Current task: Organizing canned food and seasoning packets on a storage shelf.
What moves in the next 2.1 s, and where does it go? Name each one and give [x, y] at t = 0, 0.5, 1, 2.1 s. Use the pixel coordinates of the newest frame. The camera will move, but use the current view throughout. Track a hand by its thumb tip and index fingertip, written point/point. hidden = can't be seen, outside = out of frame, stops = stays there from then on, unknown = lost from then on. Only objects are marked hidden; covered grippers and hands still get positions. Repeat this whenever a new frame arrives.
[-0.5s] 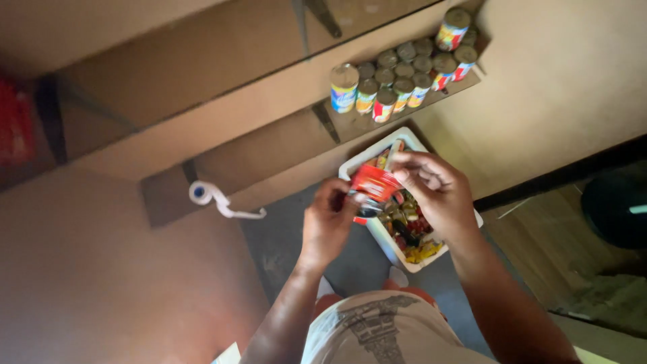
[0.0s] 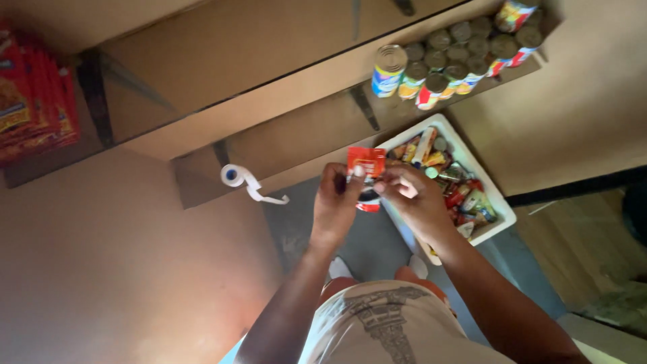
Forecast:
small red seasoning packet: [367, 175] [268, 233] [269, 258] [302, 228]
white label roll with loose strip: [238, 177] [243, 181] [252, 183] [237, 168]
left hand: [360, 172]/[352, 179] [252, 225]/[264, 223] [255, 240]/[256, 231] [286, 200]/[283, 192]
right hand: [380, 188]/[382, 179] [286, 199]/[283, 192] [270, 214]/[271, 215] [287, 190]/[285, 185]

